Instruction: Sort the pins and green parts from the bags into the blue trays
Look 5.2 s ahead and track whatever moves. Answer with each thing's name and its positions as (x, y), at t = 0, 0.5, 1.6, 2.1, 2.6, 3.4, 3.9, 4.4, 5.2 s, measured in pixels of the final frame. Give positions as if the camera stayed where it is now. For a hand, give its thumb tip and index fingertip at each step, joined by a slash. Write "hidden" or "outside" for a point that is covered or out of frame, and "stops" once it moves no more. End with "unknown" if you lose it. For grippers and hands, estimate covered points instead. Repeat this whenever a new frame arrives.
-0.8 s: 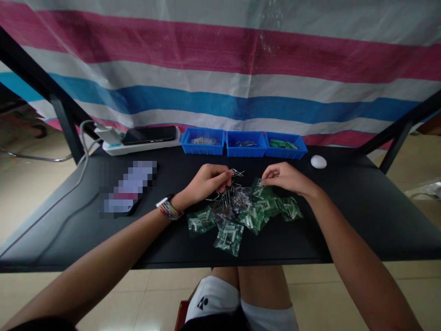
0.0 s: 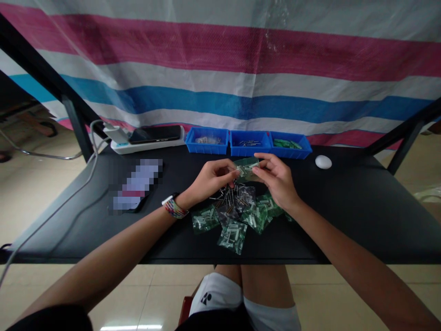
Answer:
small green bag of parts: (247, 169) (244, 171) (242, 174) (245, 174) (245, 172) (251, 164) (288, 143) stops
left hand: (244, 174)/(237, 178) (245, 178)/(236, 182) (246, 183)/(239, 185) (242, 177)/(224, 193) (243, 177)/(237, 179) (240, 170)/(239, 168) (237, 168)/(238, 169) (237, 170)/(237, 173) (236, 176)/(239, 177)
right hand: (252, 168)/(254, 157) (246, 176)/(248, 164) (245, 180)/(243, 174) (247, 177)/(247, 175) (257, 178)/(243, 177) (256, 165)/(254, 160) (295, 146)/(293, 136) (293, 148)/(293, 137) (273, 189)/(265, 191)

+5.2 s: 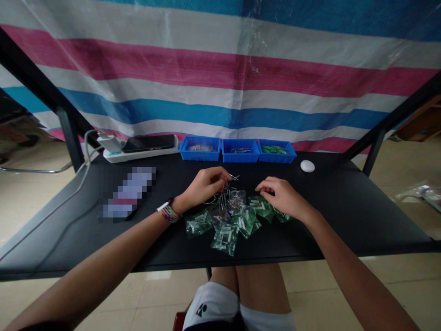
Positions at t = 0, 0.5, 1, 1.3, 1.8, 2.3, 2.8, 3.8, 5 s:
small green bag of parts: (258, 203) (259, 191) (226, 170) (228, 175) (231, 171) (233, 167) (236, 167) (257, 149) (274, 149)
left hand: (228, 180)/(231, 181) (228, 181)/(231, 182) (233, 181)/(230, 180) (230, 185)/(228, 187) (222, 165)/(222, 194) (231, 171)/(229, 182) (223, 163)/(223, 187) (229, 169)/(224, 175) (225, 178)/(225, 181)
right hand: (263, 192)/(256, 194) (263, 191)/(256, 182) (232, 174)/(232, 157) (229, 184)/(230, 179) (239, 173)/(236, 173) (246, 164)/(244, 153) (236, 172)/(239, 171) (260, 150)/(258, 149) (265, 192)/(263, 190)

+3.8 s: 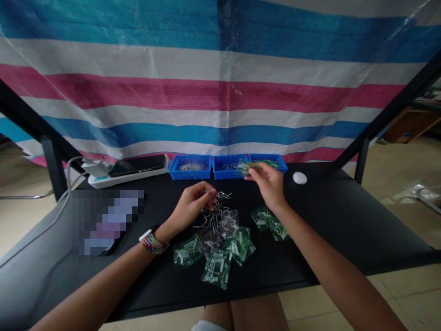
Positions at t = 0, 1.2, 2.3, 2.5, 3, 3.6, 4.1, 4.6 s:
small green bag of parts: (246, 167) (265, 164) stops
small green bag of parts: (261, 218) (260, 216) (219, 192) (220, 190) (222, 188) (222, 193) (221, 192) (223, 197)
left hand: (219, 190)/(215, 196) (216, 199)/(216, 201) (226, 201)/(220, 202) (223, 198)/(221, 201) (212, 183)/(214, 204) (219, 192)/(219, 200) (217, 190)/(215, 203) (217, 189)/(217, 207)
right hand: (249, 169)/(248, 166) (260, 209)/(258, 207) (225, 186)/(229, 176) (227, 191)/(229, 179) (228, 191)/(232, 191) (238, 182)/(233, 171) (223, 199)/(227, 192) (230, 196)/(223, 198)

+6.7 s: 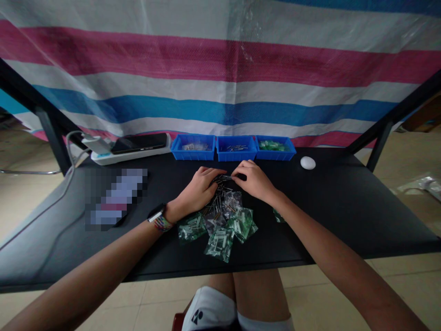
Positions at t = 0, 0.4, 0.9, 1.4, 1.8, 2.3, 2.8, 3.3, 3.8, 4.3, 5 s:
thin metal pin: (227, 177) (229, 175) (224, 175) (226, 178) (228, 173) (225, 174) (228, 174) (240, 149) hidden hidden hidden
thin metal pin: hidden hidden hidden hidden hidden hidden hidden hidden (235, 183) (227, 180) (226, 177)
left hand: (215, 183)/(227, 174) (224, 181)/(228, 180) (225, 179)/(220, 178) (228, 181)/(224, 187) (225, 175)/(221, 176) (218, 168)/(218, 181) (225, 176)/(220, 176) (215, 167)/(215, 164) (218, 171)/(218, 170) (221, 176)/(218, 185) (223, 180)/(217, 180)
right hand: (233, 177)/(231, 179) (234, 174)/(233, 177) (228, 176)/(222, 174) (225, 185)/(225, 175) (233, 168)/(233, 179) (227, 176)/(233, 175) (231, 174)/(237, 171) (246, 152)/(245, 149) (242, 184)/(240, 184) (233, 182)/(235, 180) (231, 176)/(233, 176)

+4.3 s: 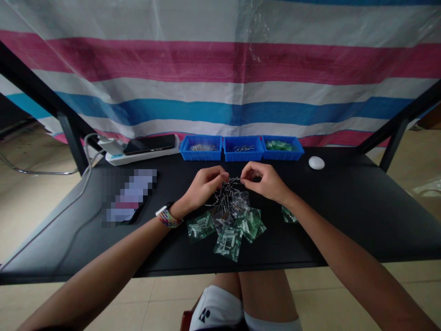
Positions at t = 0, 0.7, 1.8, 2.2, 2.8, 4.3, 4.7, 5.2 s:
thin metal pin: hidden hidden hidden (240, 181) (234, 173) (235, 173) (235, 170) hidden
left hand: (230, 175)/(226, 184) (231, 179)/(225, 180) (226, 181)/(227, 178) (227, 179)/(227, 178) (232, 174)/(229, 175) (233, 177)/(227, 177) (230, 174)/(226, 170) (224, 172)/(226, 172)
right hand: (240, 181)/(243, 180) (240, 176)/(241, 175) (246, 177)/(244, 177) (245, 183)/(246, 184) (236, 171)/(238, 174) (239, 169)/(242, 177) (241, 169)/(245, 175) (254, 157)/(252, 160)

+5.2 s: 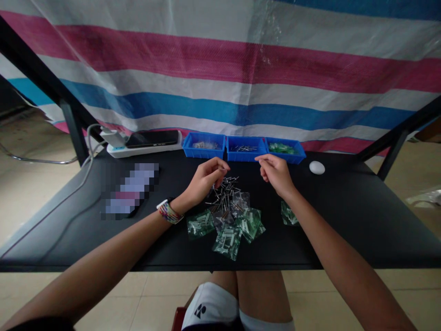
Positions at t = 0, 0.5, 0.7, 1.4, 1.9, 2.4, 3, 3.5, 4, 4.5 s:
left hand: (227, 171)/(228, 171) (227, 171)/(228, 172) (227, 171)/(228, 172) (235, 175)/(227, 184) (235, 173)/(231, 175) (234, 172)/(229, 181) (235, 177)/(230, 177) (229, 175)/(229, 172) stops
right hand: (257, 158)/(255, 161) (241, 181)/(237, 182) (244, 181)/(242, 183) (242, 181)/(243, 184) (242, 171)/(244, 179) (240, 175)/(245, 174) (238, 176)/(245, 175) (258, 158)/(253, 158) (241, 183)/(238, 185) (245, 184)/(244, 186)

